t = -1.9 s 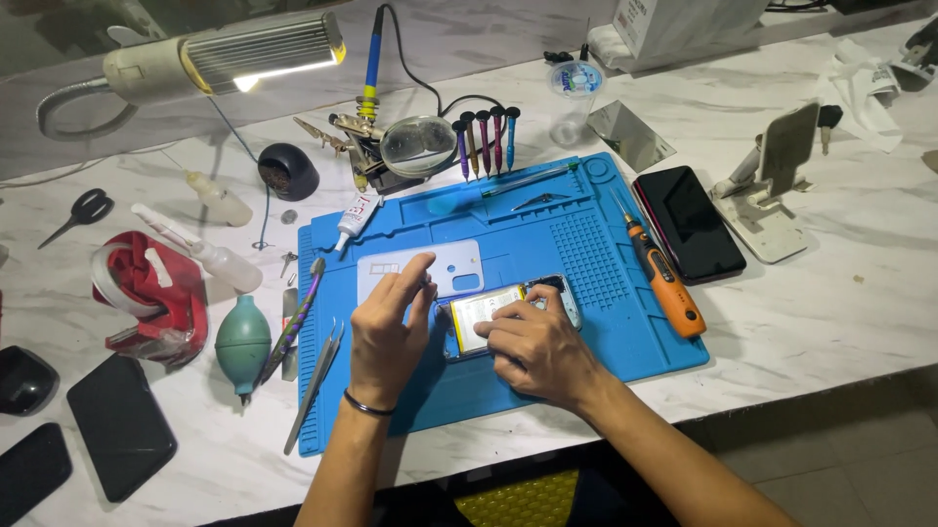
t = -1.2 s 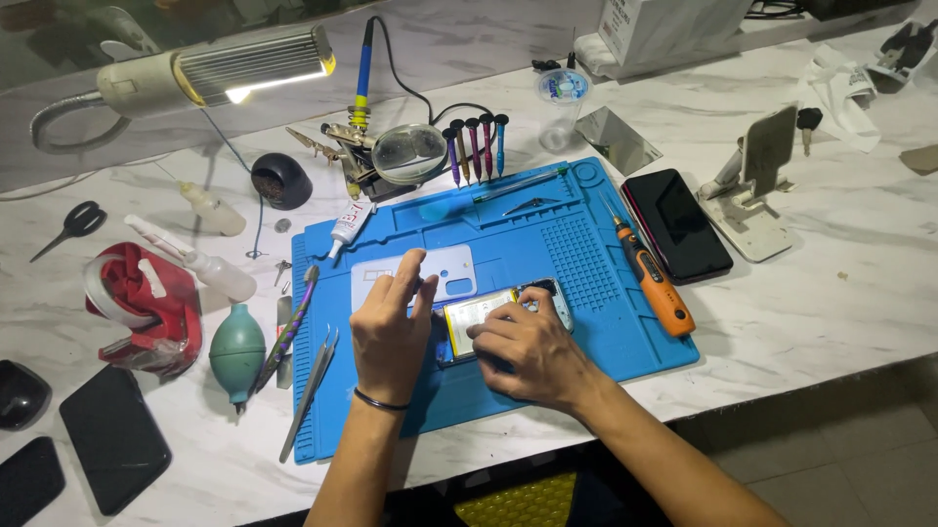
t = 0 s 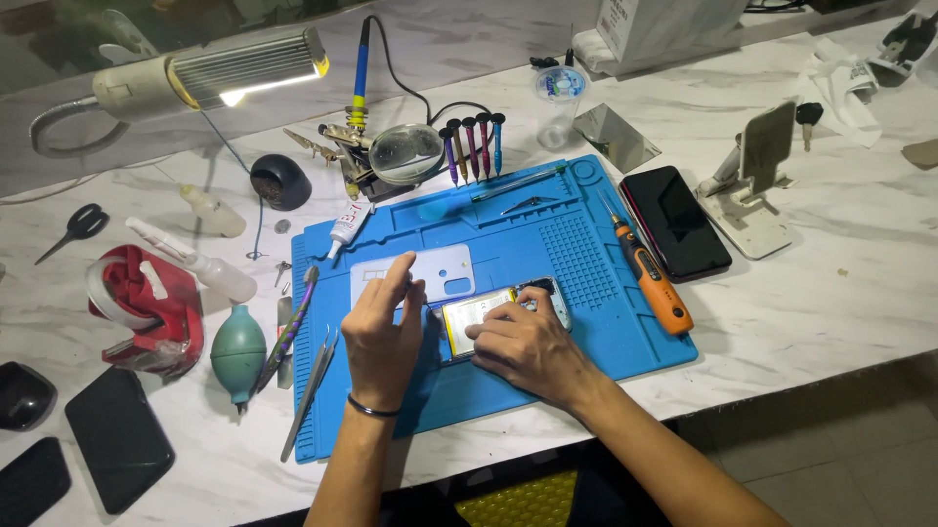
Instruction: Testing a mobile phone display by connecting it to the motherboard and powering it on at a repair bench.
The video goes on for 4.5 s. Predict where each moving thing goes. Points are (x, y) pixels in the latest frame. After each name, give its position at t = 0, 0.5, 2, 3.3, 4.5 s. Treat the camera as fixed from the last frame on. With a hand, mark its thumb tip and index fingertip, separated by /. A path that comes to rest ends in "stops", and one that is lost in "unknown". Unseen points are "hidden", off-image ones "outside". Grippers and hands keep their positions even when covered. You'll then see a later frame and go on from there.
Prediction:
silver precision screwdriver: (409, 285) (369, 283) (402, 316) stops
left hand: (416, 285)/(412, 254) (380, 281)/(349, 256) (398, 315)/(368, 304) stops
right hand: (465, 355)/(481, 352) (467, 356)/(482, 356) (484, 326)/(477, 317) (482, 326)/(476, 323) (485, 326)/(482, 329)

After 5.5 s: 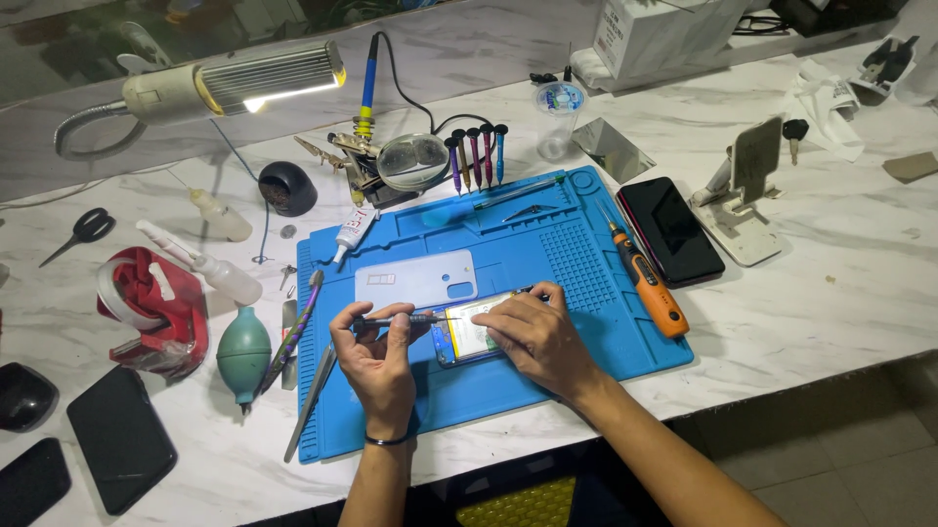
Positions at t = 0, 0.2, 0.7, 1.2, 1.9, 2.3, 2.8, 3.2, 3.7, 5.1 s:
silver precision screwdriver: (405, 319) (400, 319) (405, 348) (423, 350) (421, 348) (421, 348) (424, 342) (424, 340) (424, 334) (428, 331)
left hand: (402, 317)/(370, 304) (399, 316)/(365, 304) (401, 349)/(358, 337) (425, 351)/(388, 333) (421, 348)/(383, 331) (422, 346)/(386, 326) (424, 338)/(390, 311) (426, 337)/(386, 310) (426, 324)/(389, 292) (435, 330)/(394, 289)
right hand: (485, 329)/(475, 324) (487, 325)/(480, 324) (492, 327)/(478, 361) (484, 344)/(475, 375) (484, 348)/(478, 382) (484, 349)/(478, 384) (484, 351)/(480, 386) (484, 351)/(489, 380) (478, 350)/(479, 379) (484, 351)/(489, 380)

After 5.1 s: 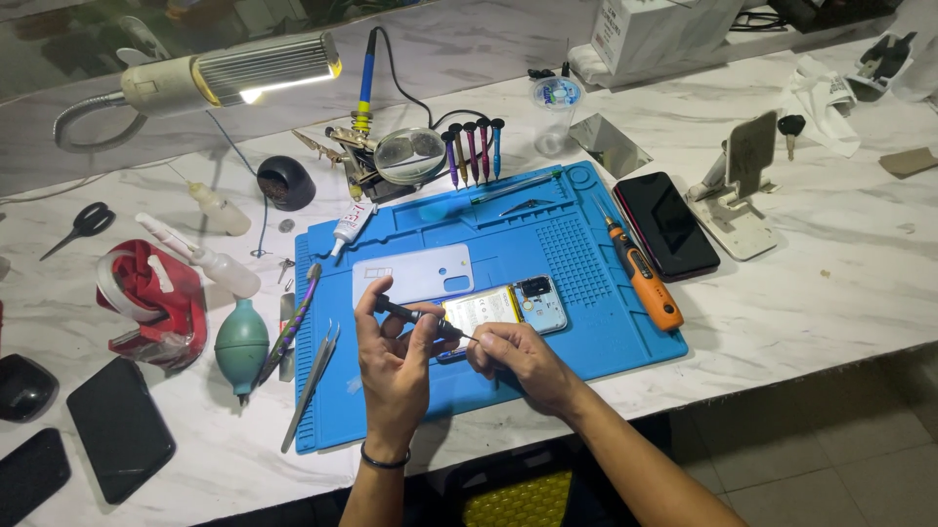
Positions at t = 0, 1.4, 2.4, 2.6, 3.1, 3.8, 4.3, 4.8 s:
silver precision screwdriver: (425, 321) (388, 289) (414, 287) (430, 278) (429, 275) (439, 277) (436, 280) (427, 278)
left hand: (431, 318)/(391, 279) (407, 292)/(367, 272) (427, 290)/(404, 259) (436, 287)/(427, 246) (452, 277)/(430, 241) (442, 281)/(452, 242) (439, 283)/(452, 254) (433, 289)/(438, 250)
right hand: (479, 340)/(485, 369) (481, 341)/(476, 344) (481, 341)/(487, 349) stops

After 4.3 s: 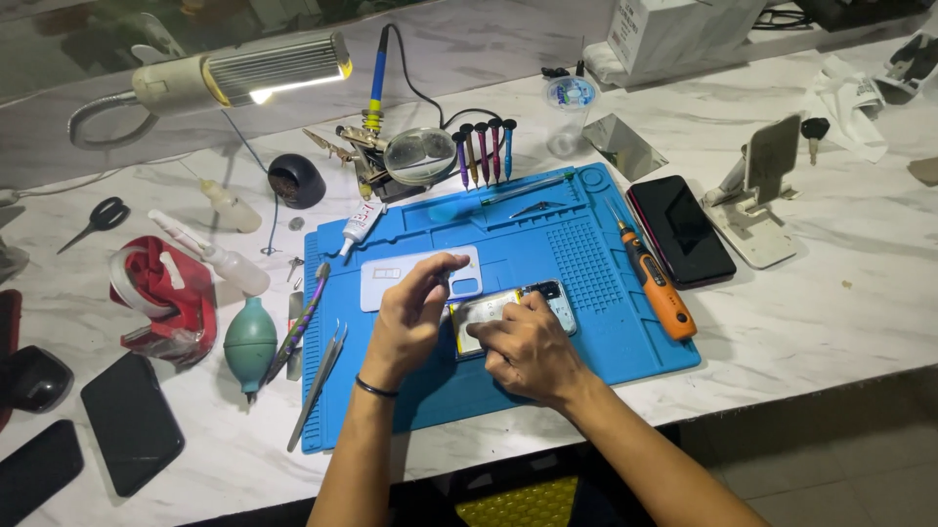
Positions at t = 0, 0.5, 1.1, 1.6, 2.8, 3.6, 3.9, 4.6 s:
silver precision screwdriver: (444, 285) (435, 283) (434, 282) hidden (315, 272) (317, 276) (337, 330) (337, 330)
left hand: (447, 287)/(461, 259) (440, 293)/(447, 254) (442, 281)/(444, 246) (444, 274)/(438, 243) (328, 271)/(310, 235) (347, 315)/(335, 292) (462, 349)/(472, 300) (494, 334)/(510, 293)
right hand: (490, 349)/(489, 351) (488, 348)/(491, 353) (486, 353)/(492, 357) (484, 351)/(488, 354) (485, 358)/(486, 362) (487, 357)/(493, 362) (560, 316)/(542, 307) (622, 342)/(619, 320)

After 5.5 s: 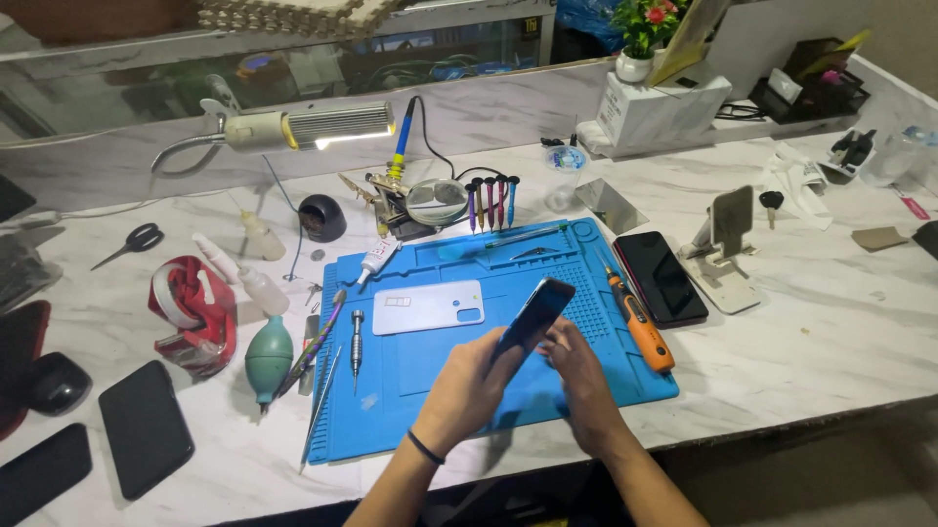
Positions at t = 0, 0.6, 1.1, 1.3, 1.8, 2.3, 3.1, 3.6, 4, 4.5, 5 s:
opened light-blue smartphone: (529, 326) (527, 334) (523, 339) (521, 338) (520, 339) (525, 343) (519, 349) (511, 356) (508, 357) (520, 351) (522, 354)
small SIM card tray: (397, 302) (397, 302) (396, 300) (400, 299) (400, 299) (446, 302) (479, 297) (468, 306) (465, 304) hidden hidden
left hand: (518, 350)/(528, 351) (472, 335)/(470, 337) (392, 302)/(397, 300) (391, 301)/(394, 297) (393, 301)/(393, 301) (448, 296)/(444, 296) (475, 302)/(471, 301) (467, 303)/(459, 308) (468, 307)/(462, 307) (466, 293)/(488, 265) (494, 291)/(505, 261)
right hand: (550, 343)/(531, 319) (535, 316)/(514, 318) (527, 319)/(517, 326) (526, 319)/(519, 325) (523, 319)/(515, 324) (522, 320)/(513, 333) (513, 324)/(510, 339) (503, 329)/(501, 341) (499, 330)/(498, 340) (512, 323)/(513, 338) (517, 323)/(496, 334)

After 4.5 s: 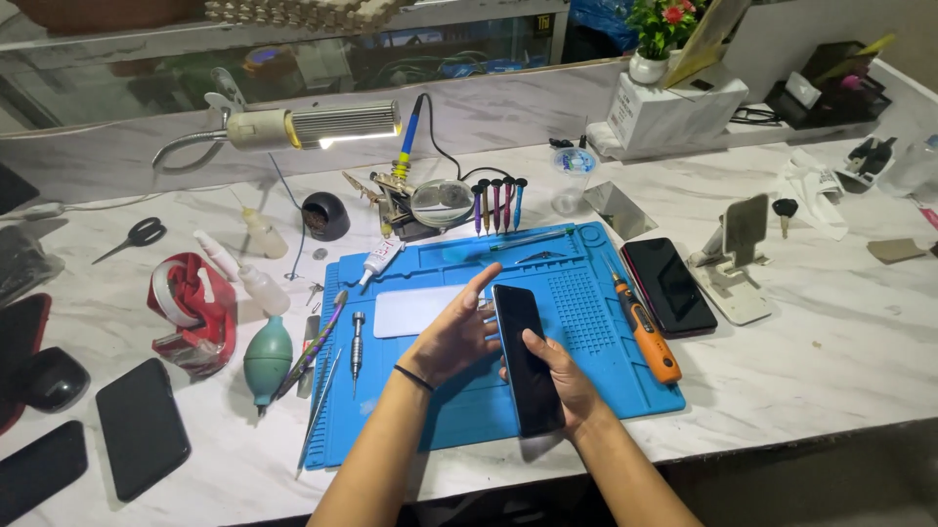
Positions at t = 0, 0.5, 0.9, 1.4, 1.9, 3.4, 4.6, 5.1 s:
opened light-blue smartphone: (528, 360) (529, 363) (531, 362) (535, 362) (534, 363) (543, 349) (520, 322) (519, 328)
left hand: (474, 299)/(496, 270) (503, 298)/(514, 266) (500, 302)/(511, 264) (500, 296)/(498, 265) (505, 292)/(492, 266) (448, 368)/(471, 321) (537, 375)/(524, 319) (535, 381)/(504, 315)
right hand: (520, 331)/(521, 346) (525, 331)/(503, 341) (528, 332)/(510, 345) (534, 332)/(515, 337) (535, 332)/(513, 337) (551, 322)/(528, 329) (562, 330)/(518, 314) (542, 324)/(501, 307)

